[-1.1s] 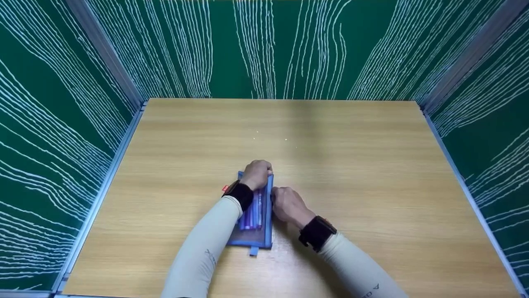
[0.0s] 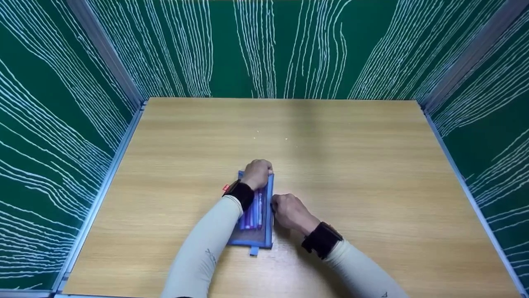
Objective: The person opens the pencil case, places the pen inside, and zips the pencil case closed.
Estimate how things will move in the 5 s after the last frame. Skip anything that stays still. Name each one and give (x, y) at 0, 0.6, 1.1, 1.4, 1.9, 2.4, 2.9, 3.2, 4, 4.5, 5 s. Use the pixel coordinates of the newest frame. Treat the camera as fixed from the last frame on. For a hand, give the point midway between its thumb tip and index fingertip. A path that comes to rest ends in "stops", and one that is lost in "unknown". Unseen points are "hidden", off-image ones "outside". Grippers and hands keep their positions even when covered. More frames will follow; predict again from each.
right hand: (289, 209) (289, 215) (289, 220) (288, 221) (290, 226) (292, 229) (292, 233) (294, 234) (293, 240) (293, 244) (289, 241)

